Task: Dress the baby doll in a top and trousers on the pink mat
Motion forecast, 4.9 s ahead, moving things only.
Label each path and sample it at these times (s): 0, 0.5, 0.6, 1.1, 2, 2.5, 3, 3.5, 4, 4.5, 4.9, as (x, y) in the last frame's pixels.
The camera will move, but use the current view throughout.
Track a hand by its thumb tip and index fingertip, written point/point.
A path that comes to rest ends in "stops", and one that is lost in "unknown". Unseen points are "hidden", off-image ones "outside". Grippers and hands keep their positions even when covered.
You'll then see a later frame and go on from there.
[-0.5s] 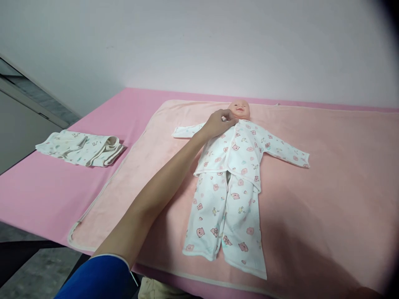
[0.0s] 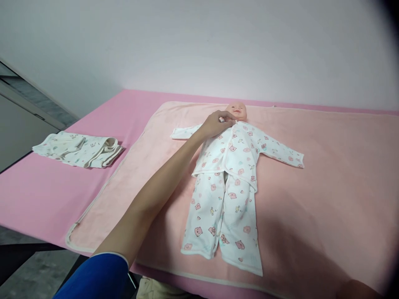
white baby top with pink print: (231, 150) (228, 148) (225, 148) (221, 151) (224, 154) (224, 153) (224, 149) (224, 150) (224, 150) (226, 148) (227, 147)
left hand: (235, 122)/(236, 123) (232, 129)/(221, 135) (230, 138)/(219, 142) (225, 147)/(223, 148) (227, 148)/(228, 148) (227, 148)/(228, 148) (234, 134)/(223, 137) (237, 132)/(222, 134) (237, 126)/(223, 128) (235, 123)/(224, 124) (235, 123)/(222, 124)

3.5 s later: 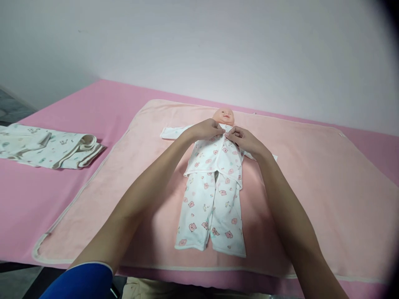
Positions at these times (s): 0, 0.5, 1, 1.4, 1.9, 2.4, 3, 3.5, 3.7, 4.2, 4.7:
white baby top with pink print: (218, 152) (217, 152) (217, 149) (218, 149) (218, 150) (217, 160) (221, 173) stops
white baby trousers with pink print: (211, 210) (211, 210) (211, 210) (211, 210) (211, 210) (211, 210) (213, 204) (213, 215) (212, 216) (214, 227) (213, 242)
left hand: (226, 136)/(213, 137) (226, 131)/(214, 132) (223, 128)/(214, 128) (224, 128)/(213, 127) (220, 140)/(214, 134) (190, 144)/(187, 152) (219, 145)/(208, 141) (209, 175)/(201, 156) (208, 184)/(200, 165) (203, 207)/(202, 172) (200, 244)/(196, 206)
right hand: (224, 134)/(230, 139) (230, 128)/(229, 132) (221, 127)/(226, 130) (224, 126)/(227, 131) (225, 147)/(229, 143) (254, 156)/(258, 167) (230, 144)/(236, 141) (229, 180)/(237, 171) (225, 194)/(234, 175) (223, 209)/(234, 179) (228, 235)/(232, 193)

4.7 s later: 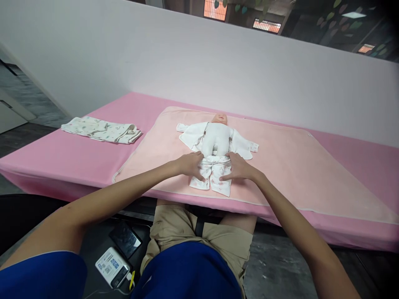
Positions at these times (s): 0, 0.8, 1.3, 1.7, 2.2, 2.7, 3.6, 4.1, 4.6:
white baby trousers with pink print: (212, 172) (212, 189) (231, 144) (242, 119) (252, 134) (237, 156) (238, 115) (234, 72) (205, 62)
left hand: (205, 181)/(202, 164) (199, 190)/(196, 183) (214, 148)/(219, 117) (236, 65)/(227, 67) (259, 78)/(223, 79) unknown
right hand: (221, 179)/(224, 159) (223, 190)/(230, 192) (265, 128)/(266, 127) (305, 82)/(291, 72) (292, 107)/(281, 95) (256, 114)/(274, 95) (295, 61)/(330, 38) (208, 151)/(213, 144) (205, 151)/(209, 153)

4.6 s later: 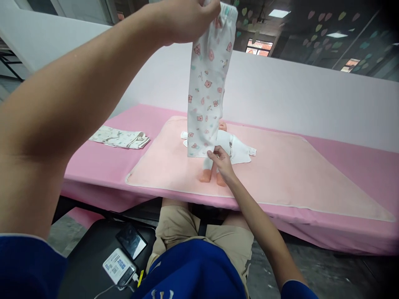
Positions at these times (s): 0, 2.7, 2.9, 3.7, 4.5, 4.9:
white baby top with pink print: (232, 148) (232, 148) (232, 148) (217, 151) (212, 152) (209, 152)
white baby trousers with pink print: (208, 83) (94, 161) (105, 163) stops
left hand: (183, 2)/(184, 37) (77, 150)/(57, 153) unknown
right hand: (208, 152)/(212, 154) (138, 163)/(142, 163) (180, 149)/(184, 150) (208, 137)/(208, 134) (223, 130)/(224, 127) (211, 135)/(212, 129)

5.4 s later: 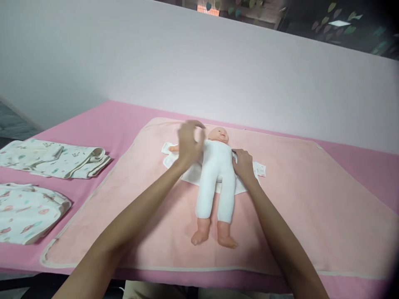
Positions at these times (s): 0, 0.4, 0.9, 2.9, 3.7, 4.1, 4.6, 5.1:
baby doll: (218, 164) (215, 162) (211, 161) (340, 188) (335, 188) stops
white baby top with pink print: (212, 168) (215, 167) (217, 168) (219, 169) (219, 169) (214, 169) (214, 168) (208, 201)
left hand: (201, 134)/(202, 131) (234, 163)/(236, 156) (229, 154)/(228, 147) (305, 173)/(295, 165) (219, 179)/(218, 176) (178, 159)/(171, 162) (186, 181)/(190, 175) (183, 197)/(185, 190)
right hand: (235, 158)/(232, 151) (239, 160)/(236, 156) (245, 162)/(243, 158) unknown

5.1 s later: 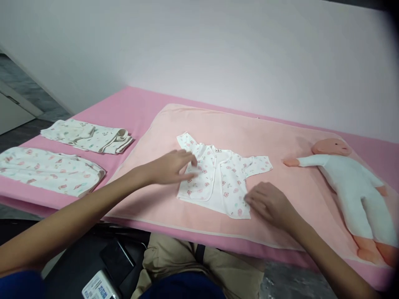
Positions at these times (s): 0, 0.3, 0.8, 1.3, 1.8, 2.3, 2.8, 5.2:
white baby top with pink print: (216, 179) (216, 178) (231, 174) (255, 155) (261, 165) (257, 219) (244, 248) (40, 177)
left hand: (194, 173)/(196, 168) (211, 152)/(206, 147) (229, 131)/(216, 131) (264, 75)/(239, 79) (267, 83)/(247, 93) (352, 108)/(287, 129) unknown
right hand: (247, 197)/(245, 199) (234, 158)/(238, 156) (267, 142)/(271, 150) (334, 108)/(350, 130) (333, 111)/(356, 147) unknown

